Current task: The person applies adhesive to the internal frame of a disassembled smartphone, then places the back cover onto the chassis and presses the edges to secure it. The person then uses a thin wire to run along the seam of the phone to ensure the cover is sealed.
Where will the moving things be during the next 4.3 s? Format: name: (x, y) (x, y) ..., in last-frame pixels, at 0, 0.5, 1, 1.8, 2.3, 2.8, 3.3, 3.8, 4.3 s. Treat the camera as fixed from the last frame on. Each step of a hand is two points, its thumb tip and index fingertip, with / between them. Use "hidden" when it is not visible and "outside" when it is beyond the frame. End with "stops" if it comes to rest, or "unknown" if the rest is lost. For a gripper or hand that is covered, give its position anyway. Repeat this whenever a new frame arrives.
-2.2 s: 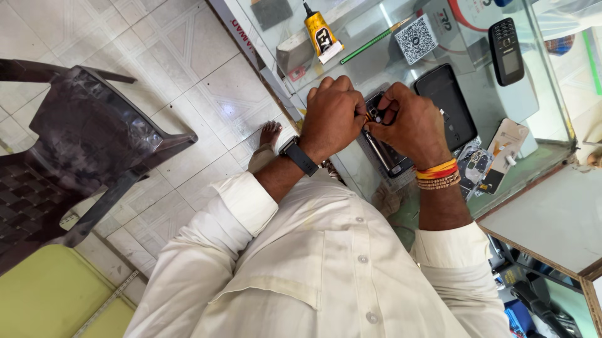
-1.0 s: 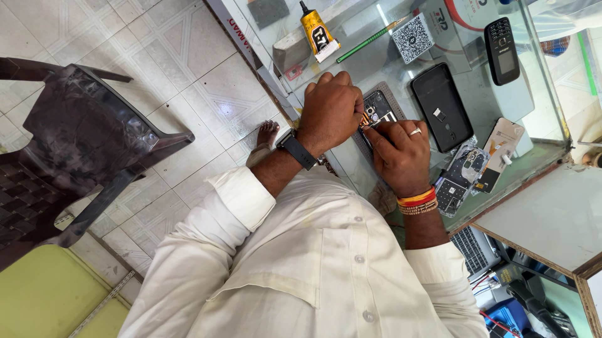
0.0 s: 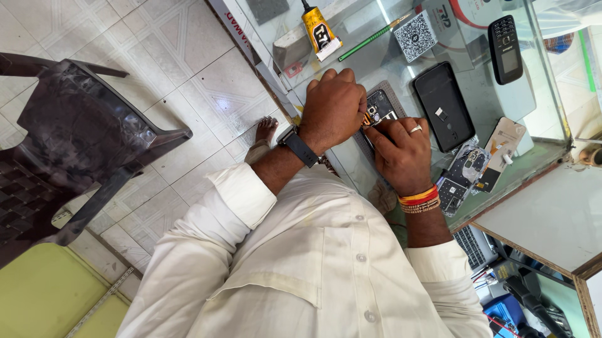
left hand: (358, 109)/(356, 111) (359, 111)/(358, 111) (350, 139)/(357, 128) (351, 147)/(353, 143) (356, 148)/(360, 138) (354, 156)/(358, 134) (351, 155)/(353, 138) (318, 97)/(315, 101) (296, 35)/(320, 4)
right hand: (375, 134)/(365, 127) (372, 144)/(366, 128) (377, 140)/(370, 131) (371, 145)/(374, 130) (375, 144)/(378, 129) (384, 144)/(394, 135) (454, 190)/(460, 187) (499, 245)/(495, 248) (370, 161)/(373, 156)

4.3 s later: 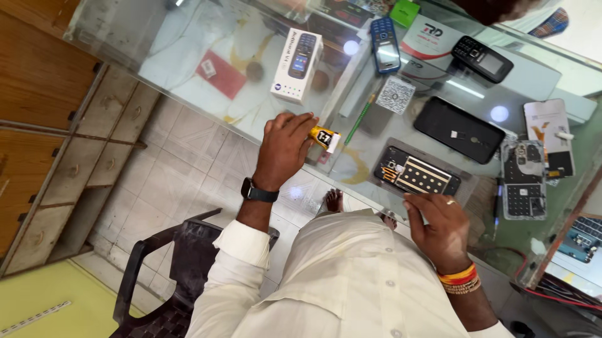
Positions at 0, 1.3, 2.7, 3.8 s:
yellow adhesive tube: (322, 137) (368, 153) (467, 189) (545, 189)
left hand: (311, 142)/(316, 118) (360, 167)/(366, 159) (434, 203)/(431, 201) (428, 234)/(446, 217)
right hand: (410, 202)/(410, 197) (357, 179)/(360, 173) (464, 200)/(464, 179) (555, 202)/(555, 187)

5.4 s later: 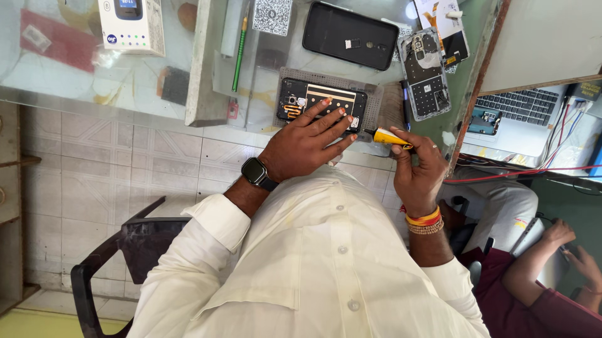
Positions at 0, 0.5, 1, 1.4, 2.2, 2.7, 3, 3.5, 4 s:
yellow adhesive tube: (389, 139) (372, 143) (353, 148) (347, 149) stops
left hand: (341, 154)/(353, 136) (337, 154)/(347, 136) (327, 149)/(339, 133) (326, 154)/(336, 133) stops
right hand: (394, 142)/(398, 131) (379, 149)/(383, 142) (358, 157)/(365, 149) (349, 158)/(357, 150) (345, 160)/(353, 153) stops

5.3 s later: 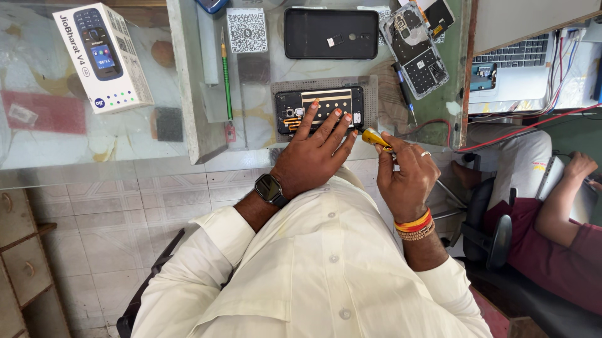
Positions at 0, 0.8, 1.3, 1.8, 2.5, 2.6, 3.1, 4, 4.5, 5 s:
yellow adhesive tube: (375, 139) (378, 138) (378, 138) (379, 137) (378, 133) (378, 133) (378, 127) (355, 103) (293, 97) (293, 94)
left hand: (344, 150)/(350, 132) (344, 147)/(350, 131) (344, 147)/(349, 130) (344, 147)/(348, 132) (346, 144)/(348, 131) (346, 144)/(348, 131) (346, 146)/(347, 132) (319, 145)/(313, 131) (271, 140)/(242, 101) (276, 138)/(247, 95)
right hand: (381, 145)/(385, 135) (381, 145)/(388, 135) (382, 146)/(388, 134) (383, 145)/(390, 135) (382, 140)/(388, 132) (381, 140)/(388, 130) (382, 133)/(388, 123) (367, 106)/(363, 94) (305, 98)/(302, 90) (302, 95)/(300, 87)

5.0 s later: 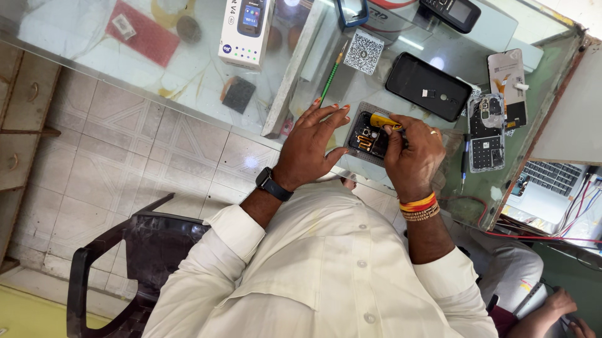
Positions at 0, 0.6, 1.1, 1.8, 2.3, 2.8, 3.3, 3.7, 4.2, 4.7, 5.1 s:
yellow adhesive tube: (383, 122) (378, 125) (376, 131) (371, 139) (370, 144) (368, 148) (368, 156) (373, 157) (382, 161) (392, 166) (400, 170)
left hand: (346, 151)/(348, 105) (347, 151)/(346, 105) (347, 149)/(346, 104) (347, 149)/(347, 103) (345, 149)/(346, 102) (348, 150)/(349, 103) (348, 153)/(352, 108) (341, 154)/(363, 121) (344, 158)/(366, 125) (341, 157)/(366, 129) (345, 162)/(370, 131)
right hand: (390, 126)/(393, 119) (385, 129)/(389, 124) (383, 135)/(386, 129) (379, 143)/(381, 136) (379, 148)/(379, 141) (376, 153)/(379, 145) (375, 158)/(378, 151) (379, 160)/(382, 156) (389, 164)/(392, 159) (400, 171)/(402, 164) (409, 175)/(411, 168)

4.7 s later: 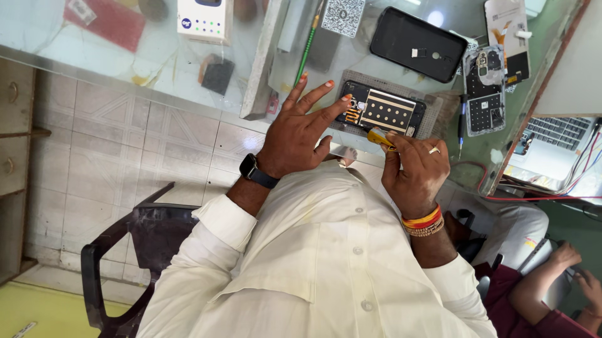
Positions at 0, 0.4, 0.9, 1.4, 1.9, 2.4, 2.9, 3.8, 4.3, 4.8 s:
yellow adhesive tube: (379, 139) (388, 143) (402, 147) (418, 153) (435, 148) (377, 82) (369, 76) (389, 71) (408, 76) (427, 82)
left hand: (326, 134)/(348, 101) (330, 138)/(353, 102) (331, 139)/(352, 103) (332, 139)/(353, 104) (333, 140)/(352, 103) (355, 141)/(355, 98) (357, 141)/(354, 95) (362, 134)/(359, 93) (366, 135)/(363, 93) (368, 136)/(365, 94)
right hand: (389, 144)/(390, 136) (398, 147)/(399, 140) (414, 155)/(414, 146) (427, 162)/(430, 152) (443, 155)/(447, 147) (389, 85)/(388, 77) (380, 77)/(380, 71) (402, 68)/(398, 65) (421, 71)/(419, 68) (437, 74)/(437, 76)

